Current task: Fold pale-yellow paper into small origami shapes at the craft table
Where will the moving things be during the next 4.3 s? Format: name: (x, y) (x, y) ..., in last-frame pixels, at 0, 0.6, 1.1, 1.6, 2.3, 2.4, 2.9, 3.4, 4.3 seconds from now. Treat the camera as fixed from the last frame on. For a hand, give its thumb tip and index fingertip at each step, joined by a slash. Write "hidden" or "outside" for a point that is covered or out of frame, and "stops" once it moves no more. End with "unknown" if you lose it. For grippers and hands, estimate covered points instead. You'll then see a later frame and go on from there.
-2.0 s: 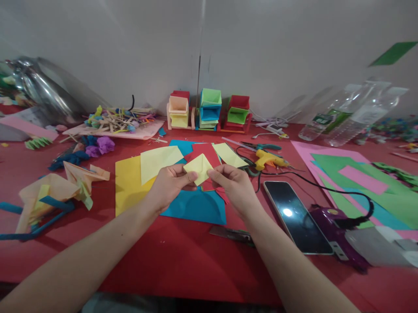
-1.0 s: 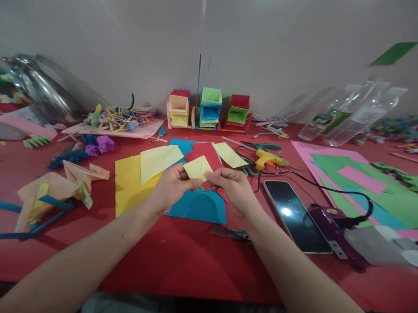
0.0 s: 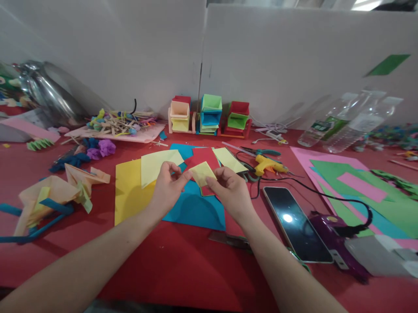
small pale-yellow origami piece: (202, 174) (197, 176) (196, 178) (194, 173) (194, 174) (194, 174) (190, 173) (191, 178) (191, 190)
left hand: (193, 171)/(181, 173) (202, 182)/(193, 186) (192, 183)/(188, 189) (192, 179)/(198, 167) (190, 180)/(197, 162) (190, 180)/(199, 164) (191, 177)/(200, 165) (191, 185)/(198, 166) (193, 169)/(205, 187)
right hand: (207, 177)/(212, 181) (197, 191)/(204, 185) (202, 181)/(201, 181) (201, 179)/(198, 168) (200, 179)/(196, 173) (199, 178)/(196, 178) (198, 179)/(197, 179) (198, 183)/(197, 180) (204, 190)/(192, 188)

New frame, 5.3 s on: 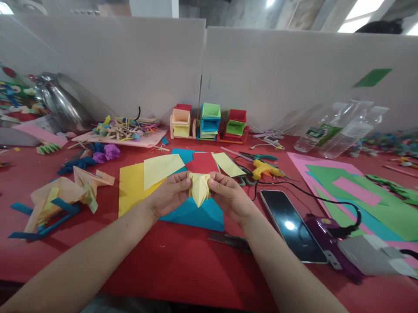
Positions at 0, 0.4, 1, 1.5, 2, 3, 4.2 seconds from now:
small pale-yellow origami piece: (199, 188) (196, 191) (197, 194) (213, 154) (215, 151) (218, 146) (218, 146)
pale-yellow square paper sheet: (161, 169) (161, 169) (161, 169) (161, 169) (161, 169) (195, 179) (194, 198)
left hand: (196, 180)/(198, 180) (192, 179)/(200, 184) (193, 182)/(198, 187) (180, 163)/(191, 164) (171, 153)/(178, 156) (163, 151)/(163, 154) (177, 181)/(172, 162)
right hand: (208, 181)/(209, 183) (205, 185)/(206, 186) (205, 188)/(205, 190) (218, 152)/(218, 156) unknown

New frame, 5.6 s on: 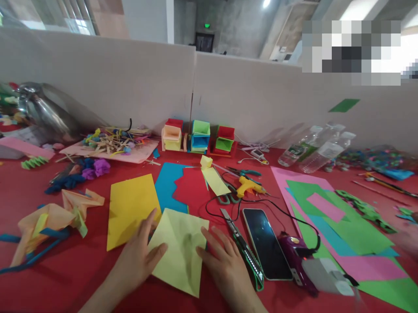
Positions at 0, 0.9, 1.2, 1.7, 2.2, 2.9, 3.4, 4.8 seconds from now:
pale-yellow square paper sheet: (179, 250) (183, 229) (181, 237) (180, 225) stops
left hand: (164, 240)/(154, 210) (159, 241)/(172, 227) (153, 238)/(177, 245) (160, 246)/(171, 239) (159, 227)/(155, 206) (185, 282)/(189, 238) (184, 283)/(190, 239) (183, 278)/(190, 239)
right hand: (209, 253)/(198, 249) (214, 237)/(197, 224) (209, 243)/(191, 239) (197, 240)/(193, 241) (202, 231)/(203, 231) (200, 228)/(200, 215) (200, 230)/(195, 225) (201, 230)/(198, 221)

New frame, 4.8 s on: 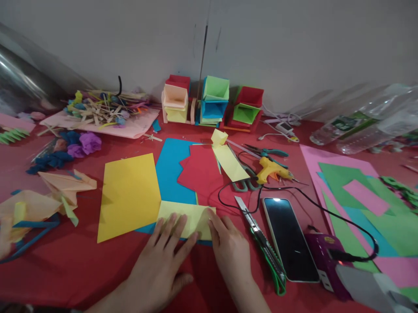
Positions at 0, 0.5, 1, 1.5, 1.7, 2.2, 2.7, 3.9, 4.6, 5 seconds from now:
pale-yellow square paper sheet: (187, 220) (187, 220) (187, 222) (190, 221) (189, 221) (195, 221) (192, 172) (193, 190) (190, 192) (190, 192)
left hand: (191, 273)/(200, 234) (188, 268)/(200, 234) (164, 277)/(170, 236) (177, 264)/(184, 232) (178, 270)/(184, 234) (193, 248)/(196, 221) (194, 165)/(201, 170) (178, 196)/(196, 190) (189, 206)/(197, 190) (183, 200)/(193, 187)
right hand: (213, 222)/(208, 211) (207, 256)/(198, 240) (217, 261)/(207, 243) (184, 255)/(183, 230) (204, 260)/(200, 237) (211, 236)/(209, 242) (228, 185)/(228, 160) (199, 199)/(203, 208) (198, 202)/(202, 208) (197, 202)/(206, 211)

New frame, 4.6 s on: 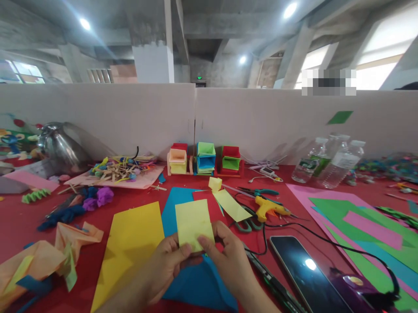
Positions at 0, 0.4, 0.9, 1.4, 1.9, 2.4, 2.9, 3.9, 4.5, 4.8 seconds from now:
pale-yellow square paper sheet: (194, 226) (193, 226) (190, 229) (188, 230) (190, 229) (190, 227) (187, 228) (185, 234) (189, 235) (183, 228)
left hand: (194, 240)/(200, 226) (188, 233)/(196, 224) (188, 235)/(197, 228) (190, 235)/(196, 227) (194, 240)/(199, 245) (196, 242)/(195, 257) (186, 229)/(191, 226) (178, 225)/(185, 216) (178, 225)/(188, 214) (171, 216)/(181, 211)
right hand: (202, 234)/(207, 243) (201, 235)/(210, 244) (198, 238)/(212, 248) (202, 231)/(206, 231) (204, 230)/(207, 235) (194, 240)/(198, 242) (191, 249)/(195, 224) (196, 255)/(183, 237) (199, 235)/(199, 230) (191, 253)/(192, 233)

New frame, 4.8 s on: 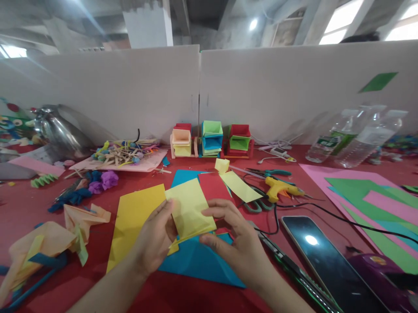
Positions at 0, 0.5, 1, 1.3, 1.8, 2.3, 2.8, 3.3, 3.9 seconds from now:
pale-yellow square paper sheet: (191, 210) (196, 215) (200, 202) (201, 206) (199, 206) (211, 231) (205, 236) stops
left hand: (177, 198)/(188, 193) (187, 206)/(195, 199) (193, 213)/(203, 203) (193, 218)/(208, 210) (197, 217)/(207, 207) (202, 224)/(216, 232) (191, 220)/(206, 229) (199, 235)/(211, 230) (198, 221)/(208, 229)
right hand: (200, 235)/(201, 215) (201, 237)/(197, 227) (206, 224)/(202, 223) (207, 220)/(206, 227) (205, 219)/(214, 223) (208, 222)/(210, 205) (211, 235)/(199, 234) (211, 232)/(198, 219) (208, 226)/(198, 217)

